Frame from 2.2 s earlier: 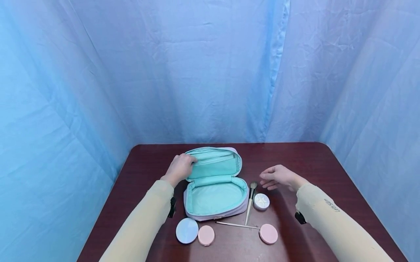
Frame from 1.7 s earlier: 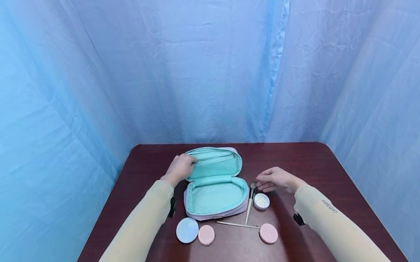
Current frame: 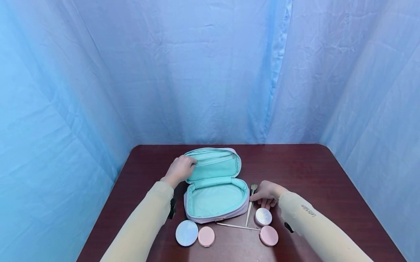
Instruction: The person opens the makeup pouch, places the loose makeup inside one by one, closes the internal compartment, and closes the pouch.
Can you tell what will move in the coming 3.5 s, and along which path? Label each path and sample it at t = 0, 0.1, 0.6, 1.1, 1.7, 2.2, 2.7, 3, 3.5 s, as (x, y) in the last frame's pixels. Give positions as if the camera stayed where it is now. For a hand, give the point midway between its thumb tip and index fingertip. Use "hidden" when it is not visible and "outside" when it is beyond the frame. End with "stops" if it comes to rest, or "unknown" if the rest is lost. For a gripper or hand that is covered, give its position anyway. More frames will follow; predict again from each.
large fluffy makeup brush: (251, 204) (251, 204) (255, 203) (255, 202) (258, 191) (254, 174) (256, 166) (254, 163) (245, 153)
right hand: (255, 202) (255, 202) (259, 201) (257, 197) (259, 190) (255, 175) (258, 166) (255, 162) (246, 154)

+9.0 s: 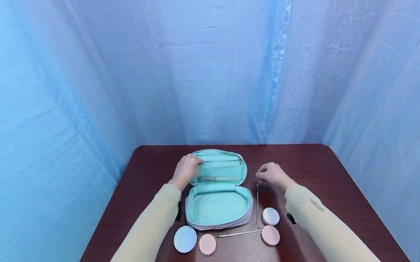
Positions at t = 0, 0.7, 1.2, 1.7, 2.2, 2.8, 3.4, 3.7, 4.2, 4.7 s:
thin metallic makeup brush: (257, 205) (257, 205) (257, 205) (261, 204) (261, 202) (261, 201) (260, 182) (260, 177) (259, 175) (252, 164)

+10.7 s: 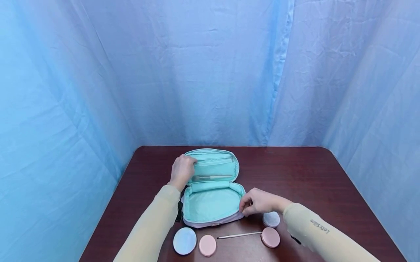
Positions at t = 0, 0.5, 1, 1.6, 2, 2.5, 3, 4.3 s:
lilac makeup pouch with mint lining: (213, 189) (213, 190) (212, 189) (212, 189) (212, 188) (212, 189) (212, 189) (221, 191)
slim pale pink makeup brush: (239, 235) (239, 235) (241, 236) (241, 236) (242, 234) (241, 218) (241, 199) (249, 160)
left hand: (197, 162) (197, 162) (194, 163) (194, 163) (194, 163) (194, 164) (194, 163) (207, 163)
right hand: (243, 213) (243, 229) (241, 237) (244, 235) (246, 234) (241, 219) (240, 199) (248, 161)

